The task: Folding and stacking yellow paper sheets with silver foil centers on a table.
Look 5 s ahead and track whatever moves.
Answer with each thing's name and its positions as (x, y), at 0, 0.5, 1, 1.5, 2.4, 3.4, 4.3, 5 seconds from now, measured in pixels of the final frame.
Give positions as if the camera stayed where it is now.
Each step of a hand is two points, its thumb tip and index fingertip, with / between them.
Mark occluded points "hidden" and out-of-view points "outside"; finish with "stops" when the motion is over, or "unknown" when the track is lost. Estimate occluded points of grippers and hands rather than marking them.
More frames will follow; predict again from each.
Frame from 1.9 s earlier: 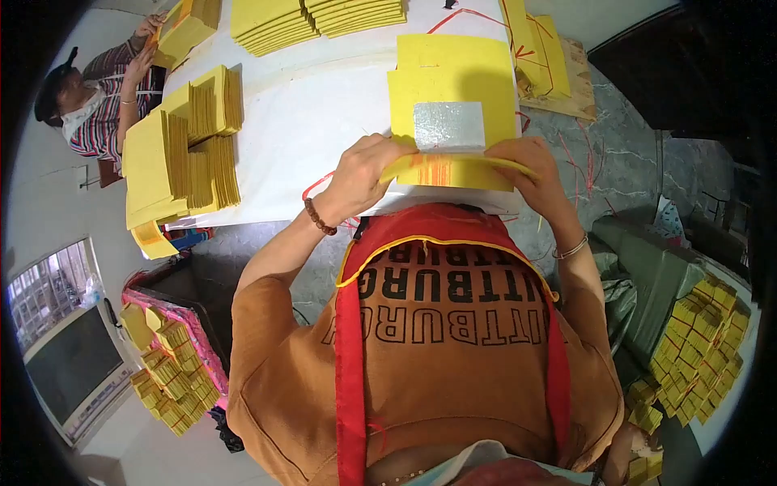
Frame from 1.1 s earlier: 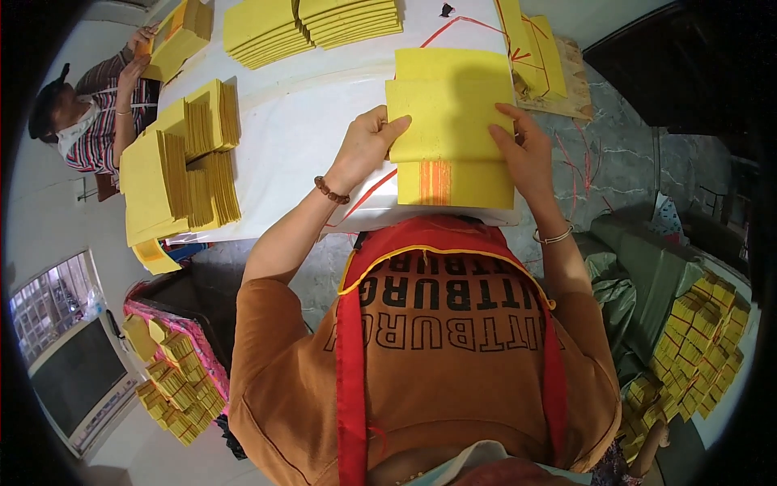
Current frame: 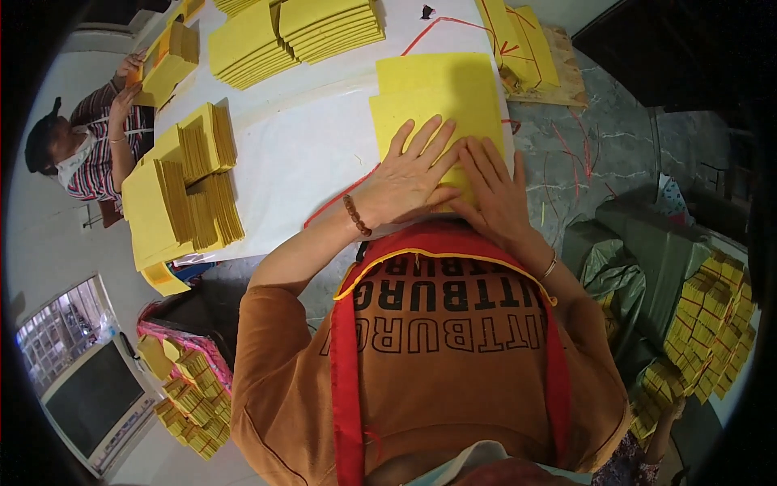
yellow foil-centered paper bundle: (435, 128) (439, 130) (354, 79) (324, 133) stops
left hand: (454, 191)/(460, 141) (445, 167)/(457, 130) (336, 117)/(342, 78) (349, 152)/(334, 130) (434, 202)/(435, 186) (417, 203)/(433, 161) (395, 134)/(398, 139) (430, 148)/(422, 106)
right hand: (452, 195)/(462, 152) (458, 203)/(461, 157) (514, 148)/(509, 122) (491, 145)/(487, 127) (496, 136)/(482, 127) (484, 159)/(475, 142) (484, 126)/(493, 97) (478, 124)/(485, 99)

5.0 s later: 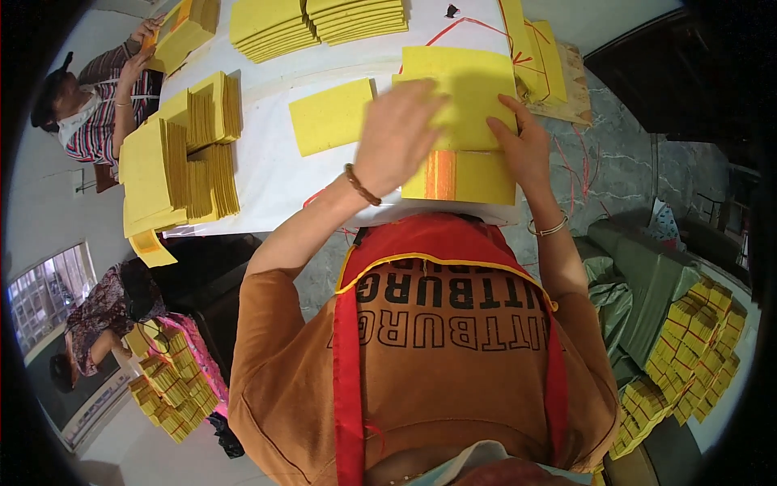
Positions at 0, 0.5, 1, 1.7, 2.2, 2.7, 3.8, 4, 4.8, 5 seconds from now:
yellow foil-centered paper bundle: (454, 112) (454, 112) (455, 107) (331, 114) stops
left hand: (444, 137)/(443, 95) (464, 183)/(475, 140) (451, 142)/(470, 109) (334, 135)/(341, 109) (355, 141)/(357, 119) (431, 200)/(443, 166) (421, 153)/(420, 155) (421, 153)/(420, 156) (415, 153)/(420, 157) (421, 161)/(422, 161)
right hand: (491, 121)/(500, 99) (469, 177)/(477, 140) (530, 135)/(520, 112) (519, 144)/(514, 129) (505, 156)/(506, 136) (489, 165)/(490, 146) (535, 146)/(498, 143) (529, 147)/(498, 141) (493, 168)/(494, 142) (494, 167)/(495, 145)

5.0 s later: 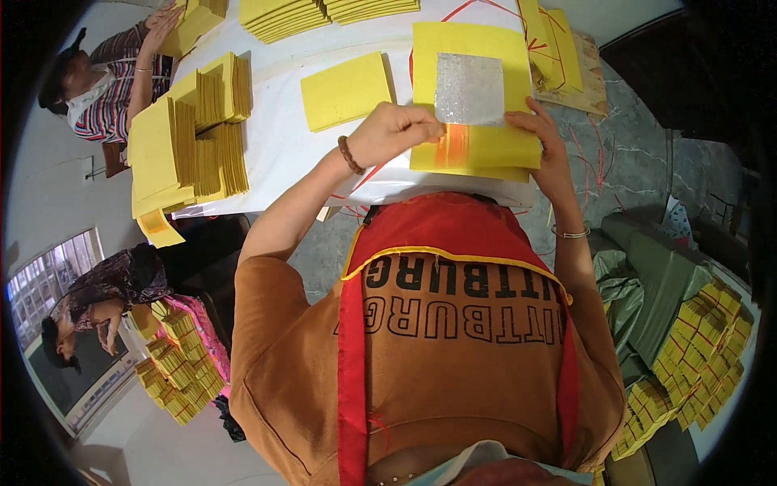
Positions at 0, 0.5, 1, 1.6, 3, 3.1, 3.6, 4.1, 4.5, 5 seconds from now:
yellow foil-centered paper bundle: (471, 94) (469, 91) (470, 90) (471, 90) (471, 87) (471, 86) (471, 94) (479, 66) (472, 92) (467, 93)
left hand: (433, 136)/(434, 136) (434, 183)/(466, 151) (433, 184)/(466, 146) (434, 182)/(466, 147) (436, 122)/(433, 114) (437, 121)/(435, 112) (424, 124)/(440, 100) (421, 74)/(435, 61) (419, 131)/(424, 122) (420, 107)/(400, 72)
right hand: (508, 145)/(509, 122) (508, 142)/(509, 121) (508, 137)/(509, 119) (510, 136)/(510, 118) (516, 139)/(519, 106) (509, 133)/(515, 106) (511, 134)/(512, 117) (533, 90)/(529, 73) (512, 149)/(509, 132) (503, 116)/(511, 90)

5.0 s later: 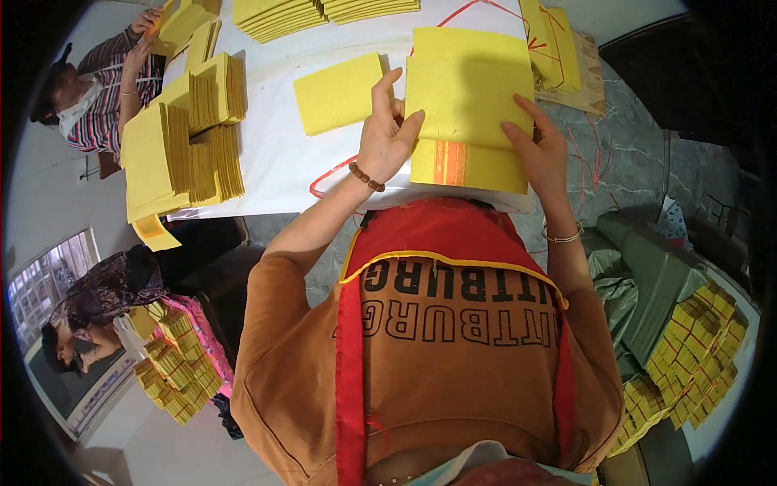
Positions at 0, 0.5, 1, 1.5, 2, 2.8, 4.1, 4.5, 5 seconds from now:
yellow foil-centered paper bundle: (469, 100) (469, 100) (470, 102) (471, 98) (473, 103) (440, 85) (341, 93) stops
left hand: (420, 114)/(400, 77) (419, 112)/(418, 89) (478, 175)/(501, 125) (477, 162)/(486, 118) (472, 150)/(482, 97) (415, 102)/(437, 74) (354, 122)/(356, 96) (351, 113)/(353, 93) (442, 184)/(455, 153)
right hand: (505, 125)/(514, 98) (506, 124)/(514, 99) (505, 122)/(514, 98) (484, 140)/(489, 107) (485, 137)/(502, 100) (493, 140)/(544, 103) unknown

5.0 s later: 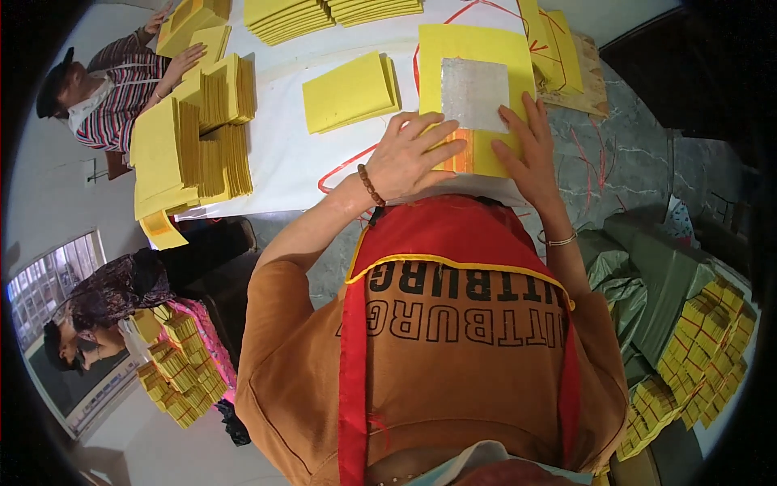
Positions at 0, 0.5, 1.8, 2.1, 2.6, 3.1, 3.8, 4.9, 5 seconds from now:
left hand: (449, 176)/(462, 144) (452, 154)/(455, 144) (444, 150)/(447, 148) (444, 147)/(445, 147) (445, 146)/(446, 145) (453, 140)/(447, 143) (463, 152)/(467, 138) (457, 133)/(458, 129) (457, 134)/(459, 129)
right hand: (495, 144)/(505, 110) (505, 157)/(501, 121) (541, 133)/(506, 116) (545, 137)/(507, 116) (541, 132)/(505, 115) (519, 134)/(503, 115) (516, 135)/(504, 115) (505, 143)/(504, 111) (505, 143)/(503, 111)

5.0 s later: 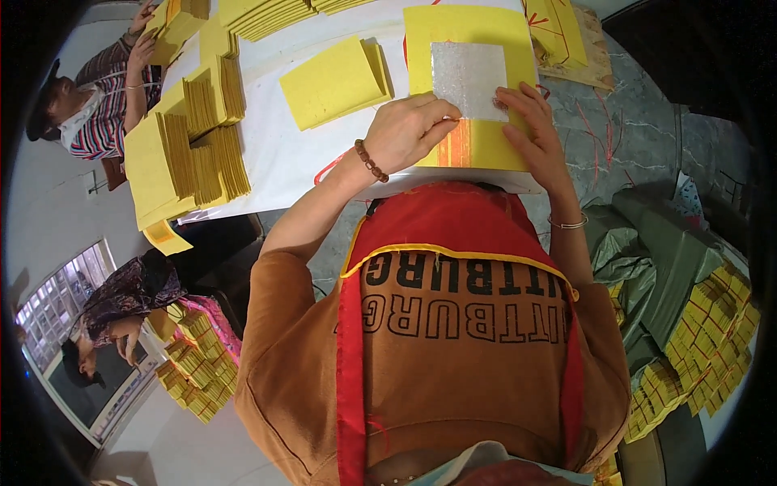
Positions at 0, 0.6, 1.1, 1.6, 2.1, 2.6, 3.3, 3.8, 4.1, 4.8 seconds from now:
left hand: (451, 123)/(453, 118) (451, 121)/(452, 116) (450, 121)/(451, 116) (451, 120)/(452, 115) (450, 122)/(449, 118) (430, 114)/(425, 90) (442, 109)/(407, 69) (441, 105)/(416, 66) (447, 171)/(457, 129) (438, 135)/(436, 127)

